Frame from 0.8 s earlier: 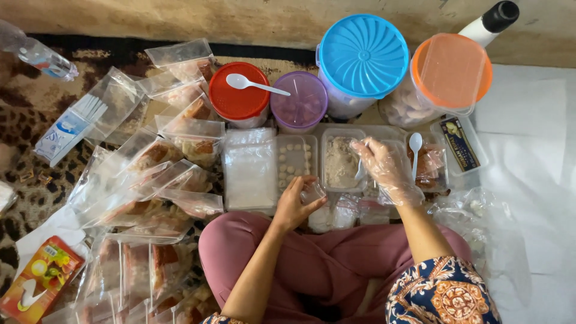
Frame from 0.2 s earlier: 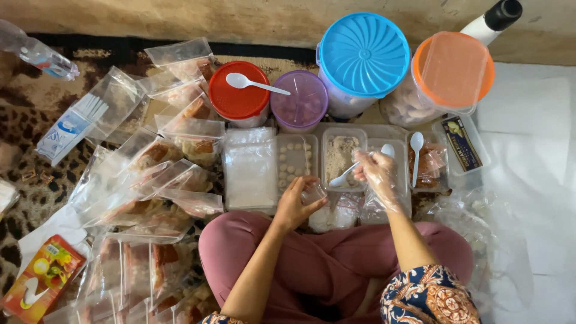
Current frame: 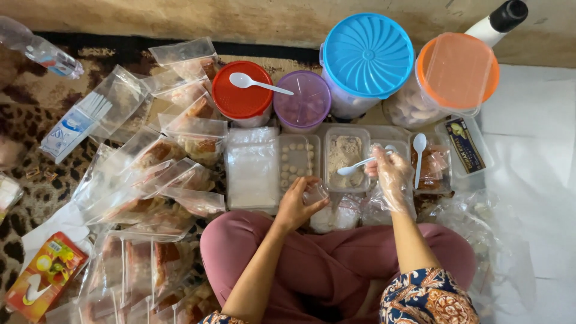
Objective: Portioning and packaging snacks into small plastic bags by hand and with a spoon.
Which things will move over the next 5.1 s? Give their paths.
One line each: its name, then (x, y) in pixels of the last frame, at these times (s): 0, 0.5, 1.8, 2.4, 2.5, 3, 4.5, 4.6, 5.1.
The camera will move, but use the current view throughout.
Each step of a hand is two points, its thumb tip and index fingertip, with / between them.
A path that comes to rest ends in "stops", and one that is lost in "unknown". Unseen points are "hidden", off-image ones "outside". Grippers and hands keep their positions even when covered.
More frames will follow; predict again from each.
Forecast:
white plastic spoon: (358, 165) (358, 166) (354, 171) (374, 168) (369, 170) (373, 177) (368, 170) (369, 169) (358, 183)
small clear plastic bag: (315, 193) (315, 192) (317, 192) (317, 193) (316, 193) (315, 191) (309, 182) stops
left hand: (329, 203)/(317, 180) (330, 203)/(317, 180) (330, 202)/(318, 179) (330, 204)/(318, 180) (330, 204)/(318, 180) (327, 200)/(317, 177) (320, 190)/(305, 171) (321, 191)/(307, 172) (324, 195)/(312, 173)
right hand: (377, 147)/(373, 156) (379, 150)/(374, 159) (366, 151)/(363, 159) (394, 165)/(387, 165) (388, 168)/(380, 167) (412, 180)/(398, 177) (390, 170)/(381, 169) (398, 172)/(388, 170) (387, 180)/(377, 179)

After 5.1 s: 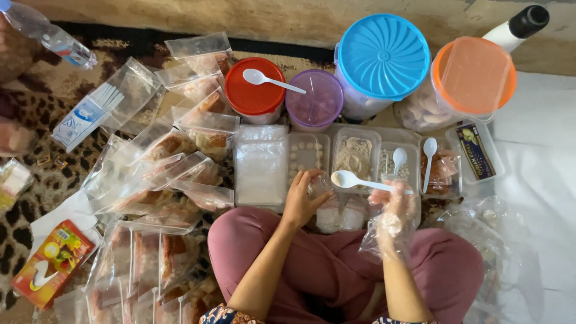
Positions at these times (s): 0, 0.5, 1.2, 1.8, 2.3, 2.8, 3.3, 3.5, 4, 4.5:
white plastic spoon: (369, 184) (364, 182) (377, 171) (370, 182) (335, 191) (377, 164) (377, 165) (384, 168) (341, 187) (347, 185)
left hand: (333, 195)/(322, 172) (332, 195)/(320, 173) (331, 194)/(319, 171) (332, 195)/(321, 172) (331, 196)/(321, 172) (321, 180)/(314, 166) (329, 190)/(318, 169) (331, 191)/(320, 170) (332, 194)/(322, 171) (334, 198)/(323, 173)
right hand: (398, 183)/(388, 181) (391, 185)/(379, 180) (405, 175)/(396, 172) (407, 181)/(396, 180) (345, 198)/(343, 195) (394, 169)/(387, 167) (404, 167)/(394, 165) (417, 175)/(407, 169) (351, 186)/(347, 183) (366, 186)/(356, 186)

